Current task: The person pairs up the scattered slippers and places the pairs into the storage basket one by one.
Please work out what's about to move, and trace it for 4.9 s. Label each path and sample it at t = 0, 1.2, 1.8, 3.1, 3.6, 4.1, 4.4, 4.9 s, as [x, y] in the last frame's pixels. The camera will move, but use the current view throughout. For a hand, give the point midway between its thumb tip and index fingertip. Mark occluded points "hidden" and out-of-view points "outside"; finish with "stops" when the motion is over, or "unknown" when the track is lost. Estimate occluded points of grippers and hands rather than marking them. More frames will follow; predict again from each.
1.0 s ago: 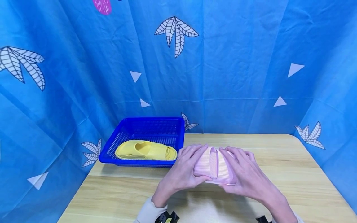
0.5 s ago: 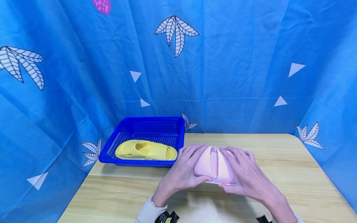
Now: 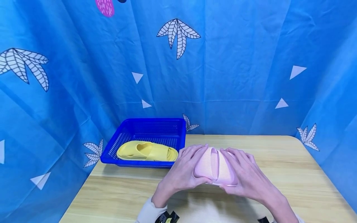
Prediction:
pair of pink slippers: [216, 165] [219, 161] [220, 160] [221, 160] [221, 160] [223, 159] stops
left hand: [208, 164] [180, 155] [168, 157] [145, 160] [140, 160] [136, 162] stops
right hand: [219, 169] [226, 164] [227, 164] [228, 163] [228, 163] [229, 162] [229, 161] [229, 159]

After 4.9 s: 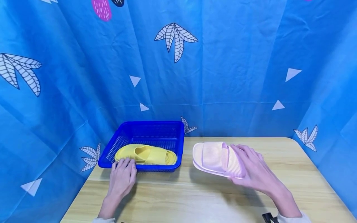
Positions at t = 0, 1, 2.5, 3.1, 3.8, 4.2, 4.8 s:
pair of pink slippers: [221, 160] [198, 144] [171, 133] [165, 133] [157, 133] [153, 133] [151, 136]
right hand: [228, 162] [204, 146] [177, 134] [170, 133] [162, 134] [157, 135] [155, 137]

